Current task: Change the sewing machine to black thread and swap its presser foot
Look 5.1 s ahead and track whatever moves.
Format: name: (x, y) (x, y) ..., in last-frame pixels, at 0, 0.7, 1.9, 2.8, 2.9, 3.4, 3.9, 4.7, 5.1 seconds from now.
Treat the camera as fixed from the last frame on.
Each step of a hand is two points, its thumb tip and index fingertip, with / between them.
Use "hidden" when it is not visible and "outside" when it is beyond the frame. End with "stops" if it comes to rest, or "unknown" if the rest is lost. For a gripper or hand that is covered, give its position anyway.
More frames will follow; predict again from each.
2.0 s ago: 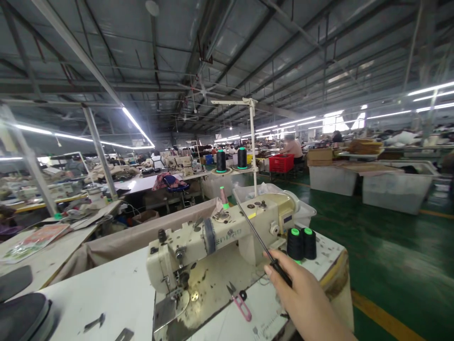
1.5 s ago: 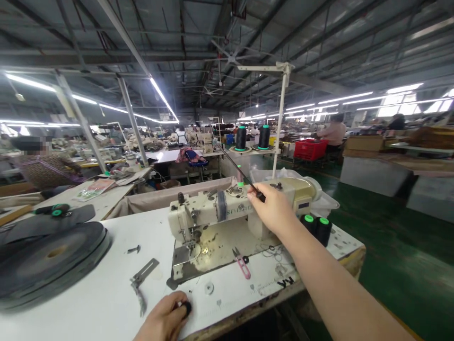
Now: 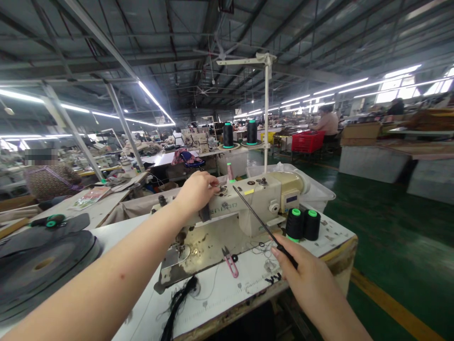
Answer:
long black-handled screwdriver: (266, 228) (258, 224) (248, 224) (246, 220) (246, 221) (244, 220) (241, 220) (234, 218) (240, 218)
right hand: (277, 247)/(272, 235) (272, 245)/(261, 225) (265, 249)/(252, 225) (265, 247)/(250, 225) (265, 247)/(250, 224) (262, 245)/(248, 224) (263, 252)/(246, 225) (251, 258)/(238, 226) (263, 254)/(245, 222)

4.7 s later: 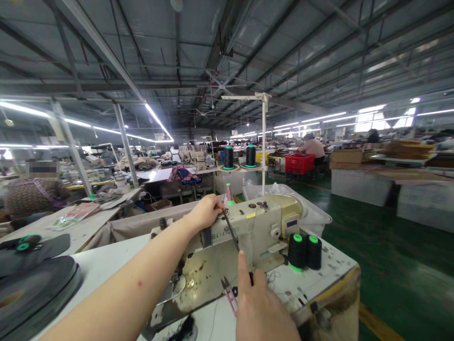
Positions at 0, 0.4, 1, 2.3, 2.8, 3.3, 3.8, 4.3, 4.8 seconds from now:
long black-handled screwdriver: (238, 244) (243, 244) (242, 242) (251, 238) (251, 240) (253, 240) (277, 278) (274, 306) (237, 281)
bundle of loose black thread: (184, 330) (184, 330) (184, 330) (184, 330) (184, 330) (184, 330) (184, 330) outside (179, 336)
left hand: (218, 210)/(222, 211) (219, 210)/(221, 213) (219, 210)/(221, 212) (218, 211)/(221, 212) (219, 211)/(221, 212) (219, 211)/(222, 212) (209, 247)/(203, 260) outside/(162, 338) outside/(176, 326)
right hand: (257, 292)/(241, 253) (270, 286)/(249, 249) (268, 283)/(249, 247) (275, 261)/(257, 241) (273, 261)/(256, 241) (270, 259)/(256, 241) (293, 302)/(286, 293) (289, 324)/(285, 313) (248, 296)/(241, 276)

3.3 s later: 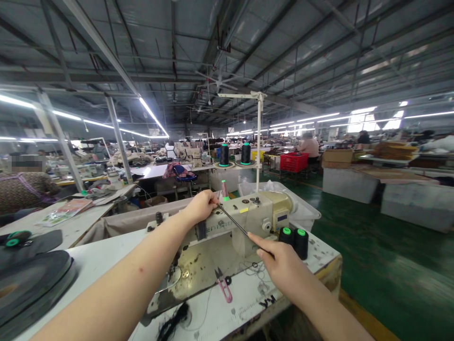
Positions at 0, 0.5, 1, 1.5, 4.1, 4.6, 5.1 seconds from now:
long black-handled screwdriver: (245, 232) (266, 266) (262, 291) (230, 270) (235, 274) stops
bundle of loose black thread: (175, 320) (175, 320) (168, 327) (173, 321) hidden hidden hidden
left hand: (213, 205)/(217, 206) (204, 238)/(197, 250) outside/(159, 321) (170, 338)/(172, 311) unknown
right hand: (260, 248)/(248, 232) (279, 285)/(274, 279) (275, 305)/(273, 297) (239, 283)/(234, 266) (215, 202)/(211, 201) (219, 201)/(211, 199) (217, 238)/(219, 233)

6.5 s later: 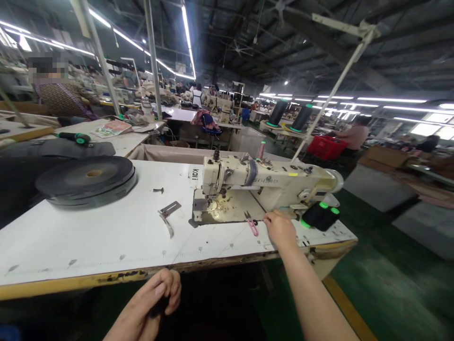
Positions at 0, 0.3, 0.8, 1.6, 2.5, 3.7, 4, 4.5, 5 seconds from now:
bundle of loose black thread: (160, 304) (192, 263) (233, 245) (232, 244) (232, 249) (249, 224) (250, 227) (246, 230) (245, 230)
small metal machine part: hidden (262, 223) (255, 240) (250, 237) (248, 232) (273, 164) stops
left hand: (164, 278)/(165, 295) (205, 265)/(204, 255) (253, 248)/(251, 244) (245, 241)/(246, 242) (245, 239)/(239, 246) (265, 225)/(262, 233) (267, 228)/(263, 233) (262, 231)/(260, 235) (262, 231)/(257, 235)
right hand: (267, 218)/(264, 221) (264, 221)/(264, 221) (259, 237)/(255, 238) (256, 232)/(249, 235) (252, 231)/(250, 232) (274, 164)/(271, 166) stops

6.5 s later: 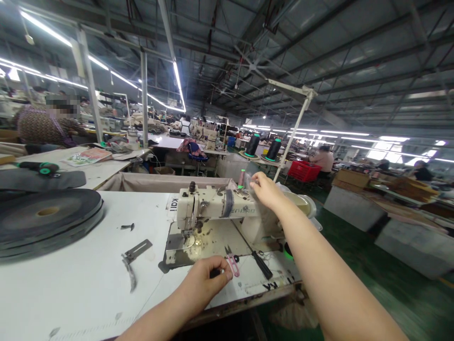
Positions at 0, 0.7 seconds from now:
bundle of loose black thread: (215, 273) (190, 297)
left hand: (231, 273)/(229, 278) (206, 294)/(203, 303)
right hand: (253, 184)/(250, 181) (245, 191)/(240, 186)

